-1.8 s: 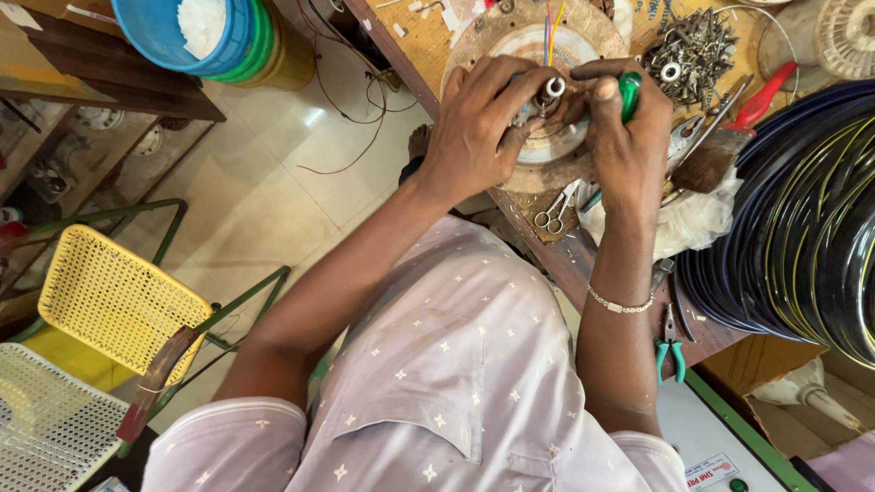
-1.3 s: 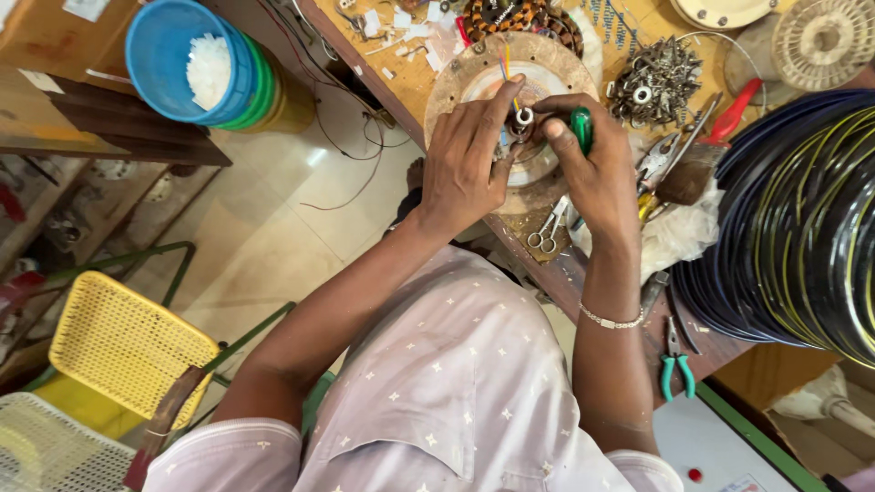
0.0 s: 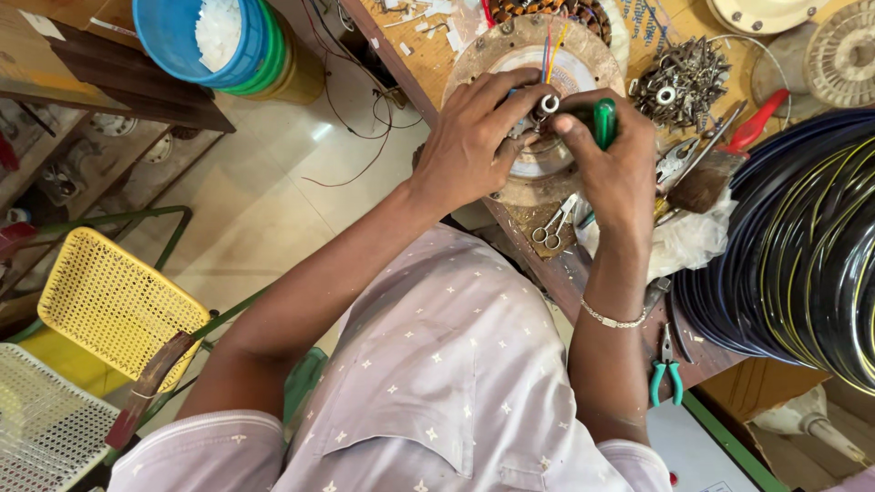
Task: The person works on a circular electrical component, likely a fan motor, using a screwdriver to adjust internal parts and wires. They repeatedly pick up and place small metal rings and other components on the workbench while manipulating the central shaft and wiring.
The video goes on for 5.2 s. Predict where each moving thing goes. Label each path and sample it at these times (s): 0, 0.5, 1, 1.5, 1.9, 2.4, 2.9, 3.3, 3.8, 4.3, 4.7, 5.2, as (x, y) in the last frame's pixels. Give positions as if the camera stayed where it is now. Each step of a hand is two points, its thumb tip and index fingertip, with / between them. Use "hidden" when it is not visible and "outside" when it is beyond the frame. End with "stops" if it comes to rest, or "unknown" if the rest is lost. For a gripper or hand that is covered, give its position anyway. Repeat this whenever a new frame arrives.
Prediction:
green-handled screwdriver: (603, 123) (589, 125) (585, 134) (639, 247) (629, 250) (604, 240) (624, 265) (627, 270) (597, 269) (619, 278) (609, 273) (604, 270)
round rusty fan motor with shaft and wires: (536, 109) (531, 108) (532, 112) (535, 131) (549, 146) (574, 172) (558, 158) (555, 143) (565, 144) (570, 163) stops
left hand: (520, 140)/(545, 88) (529, 145)/(536, 59) (515, 145)/(547, 95) (523, 154)/(542, 118) (547, 169)/(547, 131) (528, 214)/(564, 146) (505, 196)/(515, 105) (492, 171)/(499, 75) (524, 133)/(536, 100) (532, 152)/(544, 119) stops
right hand: (556, 118)/(564, 109) (547, 121)/(557, 112) (544, 132)/(560, 129) (726, 252)/(648, 227) (627, 251)/(643, 251) (623, 261)/(619, 249) (628, 290)/(624, 268) (643, 310)/(614, 273) (587, 283)/(600, 273) (614, 291)/(625, 277) (621, 291)/(602, 272) (613, 286)/(597, 270)

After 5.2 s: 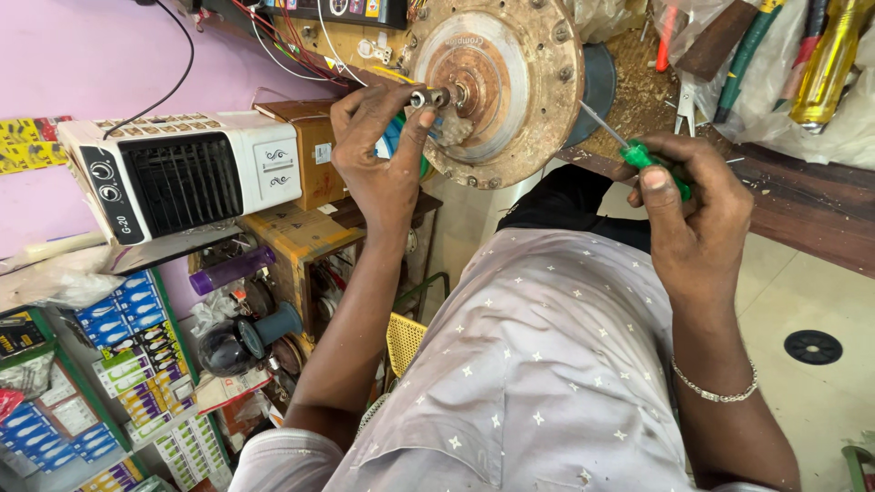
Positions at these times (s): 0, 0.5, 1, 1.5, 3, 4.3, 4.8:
green-handled screwdriver: (633, 152) (620, 154) (549, 150) (543, 149) (540, 137) (524, 120) (530, 115)
round rusty fan motor with shaft and wires: (487, 87) (491, 88) (496, 86) (499, 91) (478, 88) (448, 85) (442, 91)
left hand: (433, 112)/(416, 89) (439, 116)/(422, 92) (477, 138)/(433, 89) (478, 136)/(446, 90) (473, 128)/(438, 100) (478, 134)/(432, 80) (479, 133)/(434, 81)
right hand: (646, 163)/(641, 154) (629, 162)/(631, 152) (554, 168)/(576, 141) (548, 162)/(568, 143) (551, 152)/(561, 138) (533, 135)/(526, 109) (532, 122)/(540, 110)

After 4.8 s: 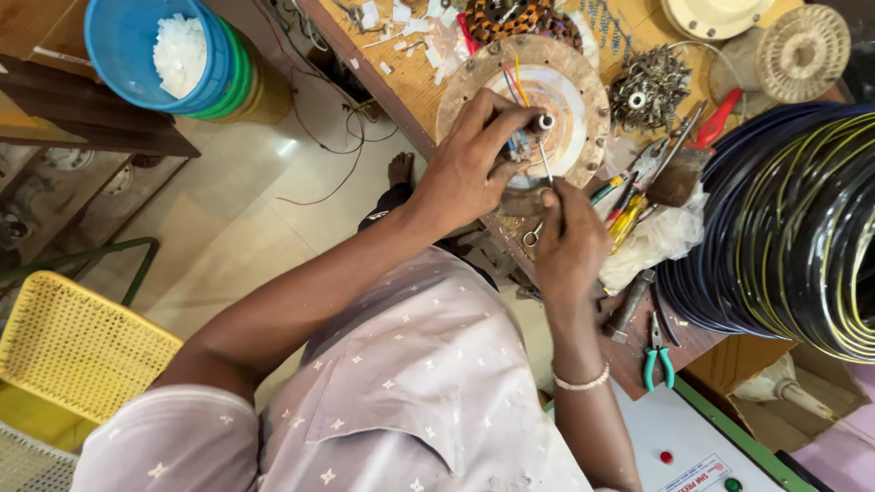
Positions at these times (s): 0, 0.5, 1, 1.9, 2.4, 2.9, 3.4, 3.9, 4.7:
green-handled screwdriver: (551, 183) (550, 184) (545, 206) (638, 279) (606, 288) (623, 305) (614, 306) (599, 301) (606, 304)
round rusty fan motor with shaft and wires: (522, 120) (518, 121) (514, 117) (547, 153) (534, 184) (554, 159) (543, 159) (562, 167) (564, 162)
left hand: (514, 169)/(535, 114) (516, 171)/(534, 115) (515, 165)/(535, 113) (542, 190)/(565, 131) (519, 181)/(549, 168) (557, 150)/(552, 113) (540, 157)/(552, 143) (548, 157)/(609, 113) (537, 149)/(592, 115)
right hand: (556, 192)/(554, 184) (555, 190)/(534, 204) (560, 180)/(530, 185) (645, 267)/(647, 246) (600, 293)/(602, 276) (620, 309)/(629, 285) (612, 315)/(615, 293) (602, 312)/(604, 293) (610, 315)/(610, 296)

